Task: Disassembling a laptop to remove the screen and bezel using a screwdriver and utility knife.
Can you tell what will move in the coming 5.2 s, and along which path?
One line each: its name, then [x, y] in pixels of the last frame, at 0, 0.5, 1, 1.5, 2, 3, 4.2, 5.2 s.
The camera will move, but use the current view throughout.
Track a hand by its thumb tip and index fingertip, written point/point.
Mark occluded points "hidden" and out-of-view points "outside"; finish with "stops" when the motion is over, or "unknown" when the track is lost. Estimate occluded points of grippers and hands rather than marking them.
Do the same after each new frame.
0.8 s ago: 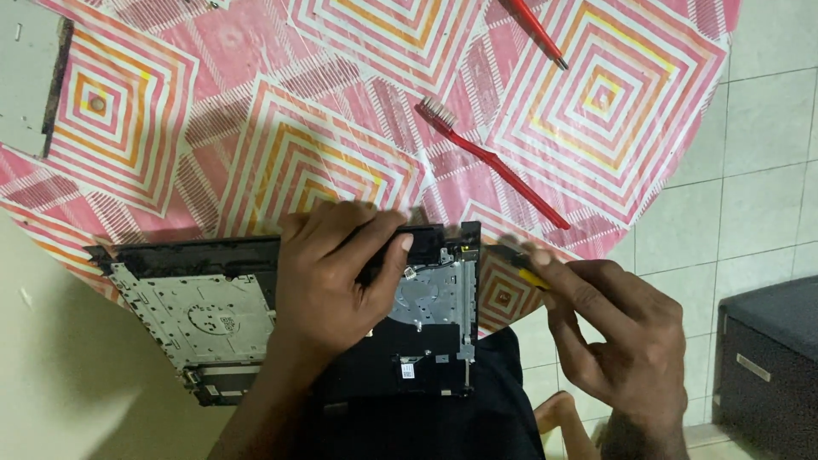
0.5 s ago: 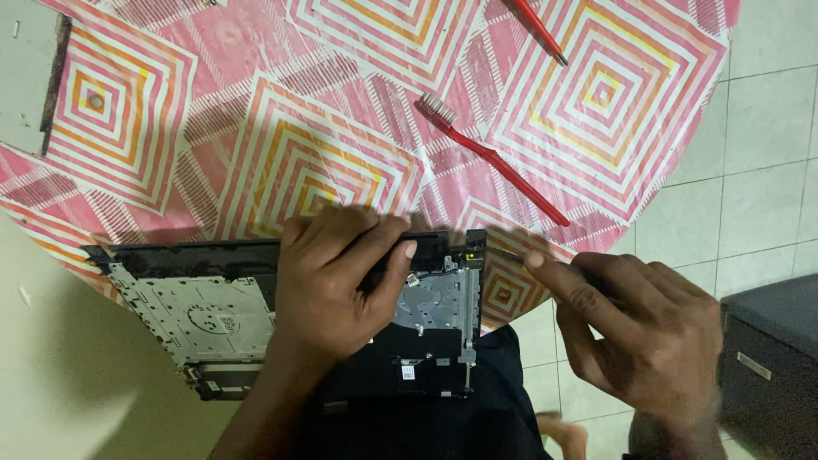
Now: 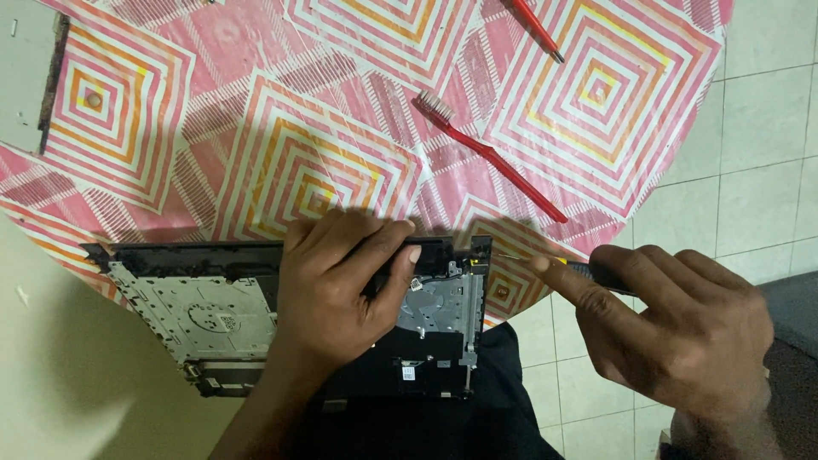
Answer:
yellow and black utility knife: [578, 268] [586, 272] [575, 275] [594, 275] [582, 284] [586, 290] [583, 293] [579, 293]
right hand: [584, 278]/[538, 258] [590, 289]/[537, 255] [597, 288]/[542, 248] [599, 282]/[554, 270] [582, 296]/[535, 279] [597, 307]/[542, 286] [586, 322]/[537, 294] [583, 292]/[522, 287]

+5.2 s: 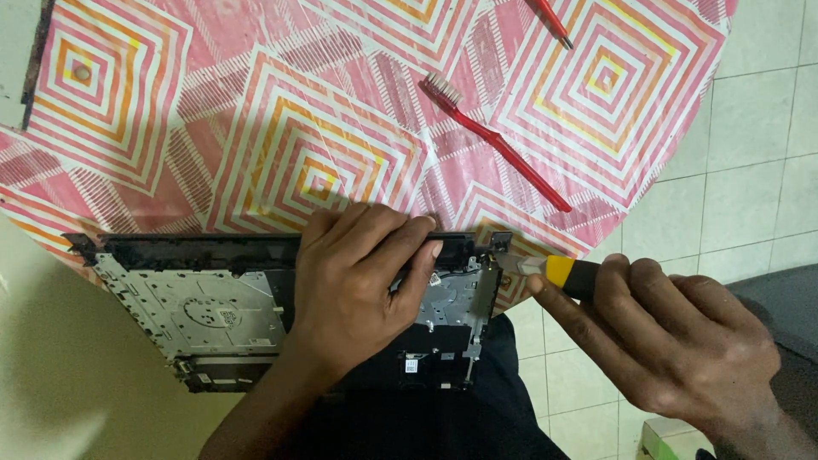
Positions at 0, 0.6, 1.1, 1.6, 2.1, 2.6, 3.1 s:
yellow and black utility knife: [588, 279] [592, 275] [585, 275] [592, 275] [589, 275] [586, 271] [612, 225]
right hand: [591, 278]/[531, 272] [605, 285]/[547, 273] [588, 268]/[533, 269] [600, 287]/[548, 274] [581, 290]/[545, 276] [572, 275]/[546, 270] [621, 226]/[593, 206]

